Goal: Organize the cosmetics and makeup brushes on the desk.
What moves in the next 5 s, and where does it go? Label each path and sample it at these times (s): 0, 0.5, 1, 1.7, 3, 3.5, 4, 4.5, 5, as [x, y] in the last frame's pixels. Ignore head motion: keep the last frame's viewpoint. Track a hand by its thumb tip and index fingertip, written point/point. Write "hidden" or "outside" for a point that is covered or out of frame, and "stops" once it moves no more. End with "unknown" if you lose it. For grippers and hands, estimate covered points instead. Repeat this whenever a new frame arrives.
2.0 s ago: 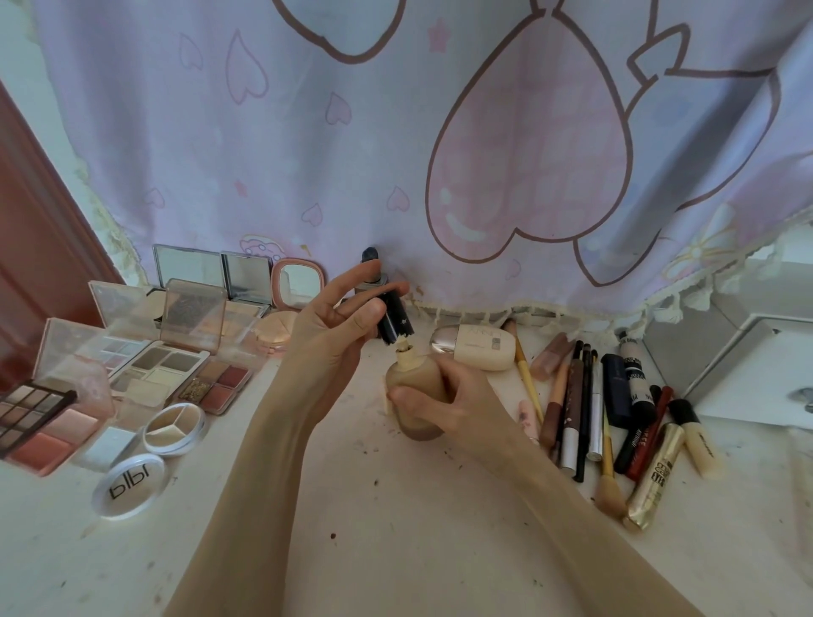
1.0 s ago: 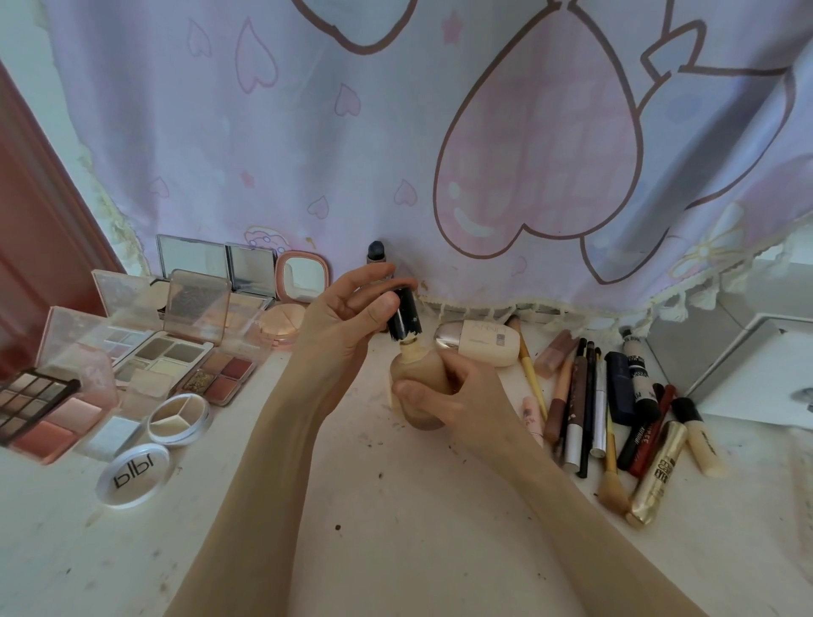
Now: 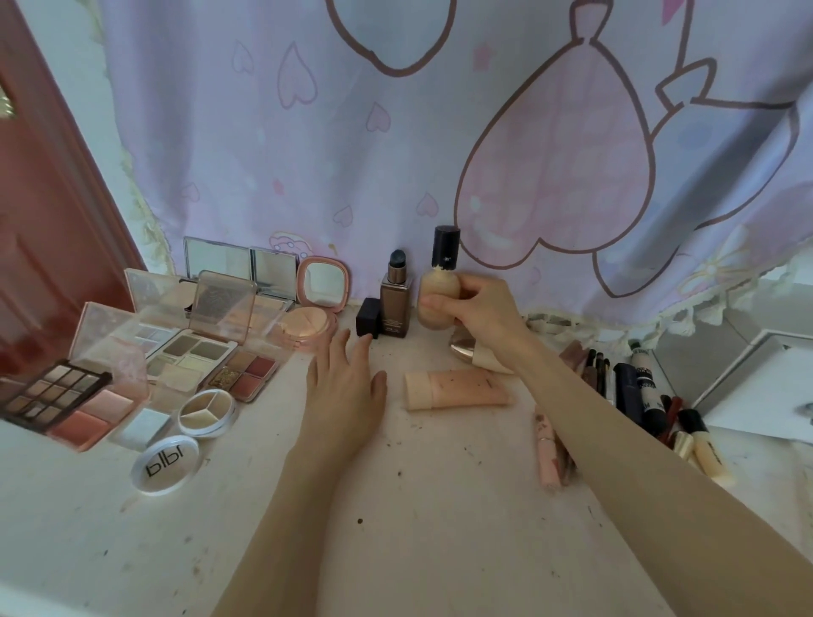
beige foundation bottle with black cap: [440, 289] [434, 306] stops
cream squeeze bottle: [493, 357] [493, 357] [490, 350] [494, 380] [488, 400] [499, 396] [484, 387] [504, 321] [483, 325]
shiny oval bottle cap: [462, 346] [462, 346] [464, 347] [458, 342] [447, 373] [459, 357] [439, 350] [393, 329] [411, 345]
left hand: [377, 362]/[364, 323] [383, 368]/[369, 332] [381, 367]/[369, 332] [426, 336]/[443, 307] [450, 343]/[465, 318] [460, 365]/[468, 334] [440, 342]/[446, 329] [401, 327]/[391, 313] [412, 339]/[397, 326]
right hand: [418, 299]/[427, 281] [418, 320]/[434, 302] [465, 343]/[476, 319] [491, 341]/[463, 352] [485, 362]/[461, 390] [498, 359]/[465, 384] [462, 388]/[482, 361] [494, 319]/[512, 299] [476, 331]/[492, 308]

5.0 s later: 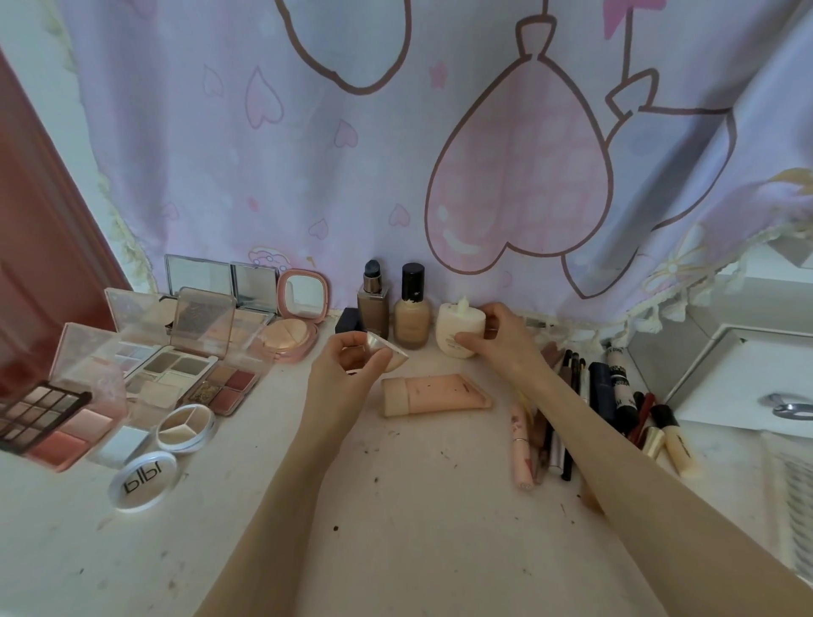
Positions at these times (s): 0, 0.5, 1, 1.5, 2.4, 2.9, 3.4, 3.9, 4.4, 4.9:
shiny oval bottle cap: [384, 352] [414, 355] [442, 354] [454, 354] [441, 374] [441, 370] hidden hidden hidden hidden
peach cosmetic tube: [447, 393] [447, 393] [447, 393] [437, 407] [437, 410] [435, 409] [436, 383] [461, 392] [460, 389] [467, 382]
cream tube cap: [395, 397] [395, 397] [392, 400] [390, 403] [390, 404] [390, 404] [376, 369] [394, 371] [398, 370] [393, 353]
left hand: [387, 347]/[372, 334] [420, 360]/[403, 343] [431, 376]/[413, 339] [421, 415]/[420, 374] [421, 417]/[420, 375] [421, 416]/[420, 376] [416, 392]/[407, 343] [426, 400]/[426, 342] [396, 352]/[405, 375] [403, 360]/[407, 341]
right hand: [453, 336]/[469, 313] [449, 350]/[448, 335] [445, 357]/[447, 343] [463, 355]/[466, 346] [467, 358]/[459, 338] [448, 360]/[450, 349] [467, 357]/[452, 361] [481, 353]/[445, 377] [472, 371]/[451, 383] [472, 372]/[457, 374]

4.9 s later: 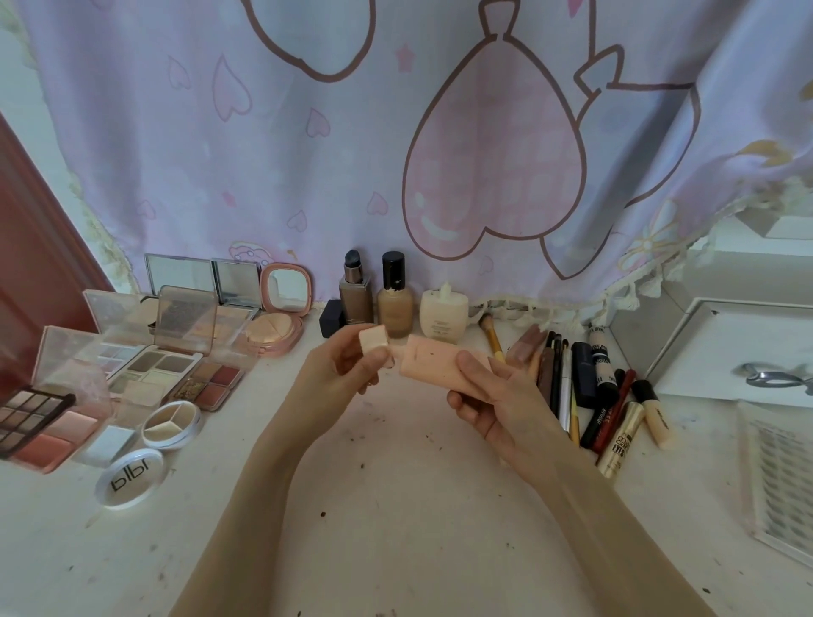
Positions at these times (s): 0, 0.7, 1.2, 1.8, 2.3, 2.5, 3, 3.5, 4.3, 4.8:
peach cosmetic tube: [443, 364] [381, 371] [375, 375] [359, 356] [359, 351] [370, 354] stops
cream tube cap: [373, 341] [308, 361] stops
slim pink and silver lipstick: [498, 421] [498, 421] [498, 421] [498, 421] [498, 421] [498, 421] [498, 421] [505, 426] [491, 457] [490, 457]
pink lipstick cap: [503, 450] [503, 450] [503, 450] [503, 450] [503, 450] [497, 440] [481, 416] [467, 394] [459, 433] [450, 428]
left hand: [385, 347]/[388, 329] [295, 347]/[284, 342] [298, 351]/[286, 339] [297, 349]/[291, 334] [296, 347]/[285, 332] [315, 334]/[307, 313] [446, 424]/[454, 383] [458, 430]/[467, 374] [461, 425]/[472, 423] [453, 421]/[466, 424]
right hand: [453, 356]/[439, 359] [384, 375]/[390, 364] [395, 379]/[399, 364] [378, 368]/[356, 344] [370, 367]/[354, 343] [404, 371]/[395, 351] [478, 427]/[509, 406] [489, 423]/[495, 420] [463, 444]/[459, 444] [461, 440]/[459, 451]

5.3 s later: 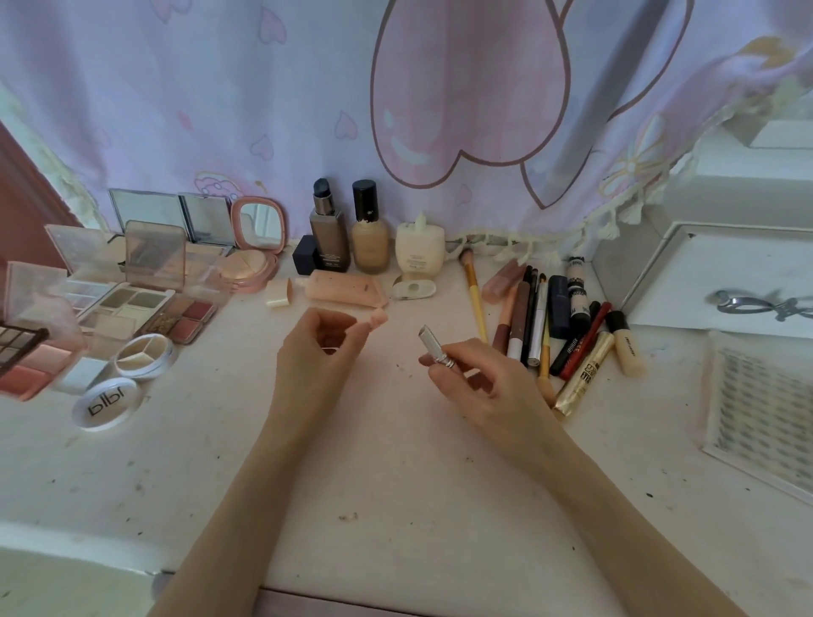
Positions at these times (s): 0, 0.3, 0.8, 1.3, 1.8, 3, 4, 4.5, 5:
slim pink and silver lipstick: [438, 354] [440, 331] [439, 292] [425, 294] stops
pink lipstick cap: [373, 321] [374, 335] [406, 313] [416, 313] stops
mauve lip tint with frosted pink cap: [500, 280] [500, 280] [500, 280] [500, 280] [499, 286] [441, 310] [424, 336] [431, 297] [425, 329]
left hand: [377, 316]/[360, 319] [382, 323]/[359, 341] [424, 313]/[402, 306] [429, 319]/[417, 306] [408, 343]/[384, 300] [437, 317]/[434, 296] [401, 293]/[406, 339] [437, 302]/[440, 305] [415, 294]/[422, 301]
right hand: [426, 365]/[414, 362] [426, 333]/[421, 332] [438, 304]/[437, 308] [428, 305]/[428, 304] [500, 277]/[481, 262] [458, 297]/[429, 311] [420, 349]/[427, 323] [436, 339]/[415, 330] [437, 338]/[426, 366]

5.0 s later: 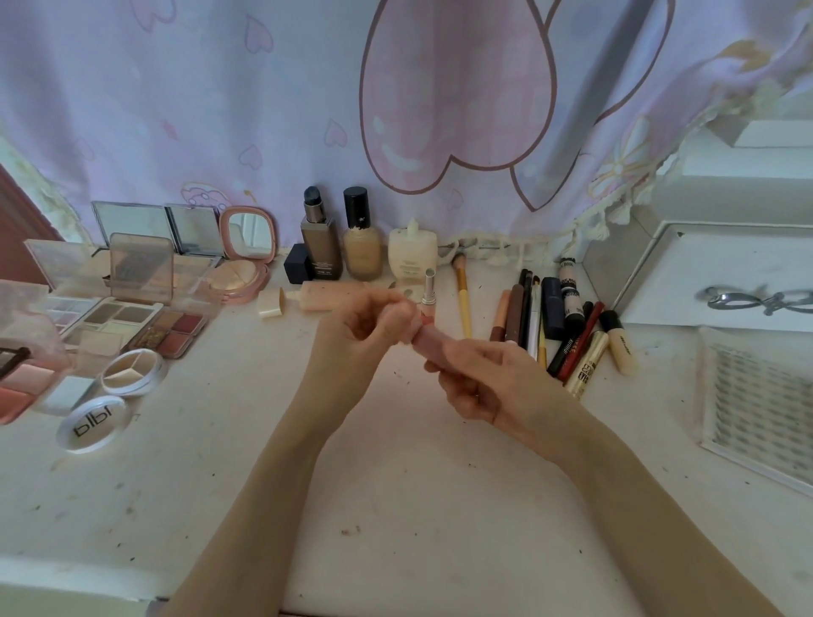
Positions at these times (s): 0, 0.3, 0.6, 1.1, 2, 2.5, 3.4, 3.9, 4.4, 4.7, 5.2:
mauve lip tint with frosted pink cap: [423, 335] [435, 324] [415, 340] [419, 330] [406, 348] [416, 330] [409, 324] [391, 338] [268, 304] [240, 309] [238, 310]
left hand: [412, 300]/[419, 307] [405, 316]/[425, 281] [391, 293]/[406, 295] [403, 315]/[418, 286] [414, 308]/[396, 288] [392, 307]/[405, 285] [385, 290]/[410, 294] [375, 288]/[392, 272] [262, 382]/[234, 337] [260, 383]/[230, 338] [250, 382]/[241, 354]
right hand: [436, 344]/[426, 372] [454, 333]/[435, 368] [427, 366]/[418, 364] [426, 358]/[415, 353] [412, 379]/[412, 358] [420, 369]/[426, 350] [416, 362]/[421, 356] [384, 361]/[392, 361] [261, 321]/[271, 320] [235, 323]/[246, 323] [268, 336]/[278, 310]

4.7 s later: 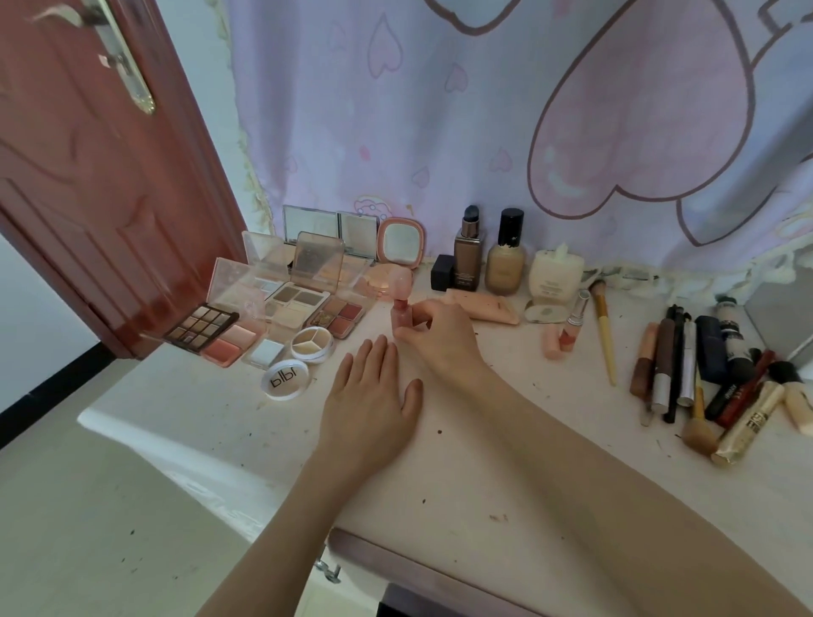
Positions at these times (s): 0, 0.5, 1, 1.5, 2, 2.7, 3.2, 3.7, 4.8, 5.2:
slim brown lip gloss with white cap: [663, 365] [663, 365] [663, 365] [665, 361] [689, 362] [670, 390] [668, 402] [670, 400] [677, 364] [674, 356]
left hand: [412, 372]/[388, 329] [405, 369]/[396, 344] [582, 381]/[594, 361] [591, 394]/[600, 386] [625, 403]/[614, 333] [648, 402]/[621, 435] [650, 420]/[612, 438] [643, 415]/[628, 438] [622, 394]/[626, 421] [630, 401]/[633, 416]
right hand: [394, 316]/[399, 318] [425, 332]/[430, 311] [631, 397]/[627, 363] [661, 386]/[651, 371] [790, 334]/[766, 352] [739, 340]/[688, 378] [711, 360]/[716, 382] [717, 363]/[714, 362] [747, 356]/[712, 351] [666, 368]/[652, 358]

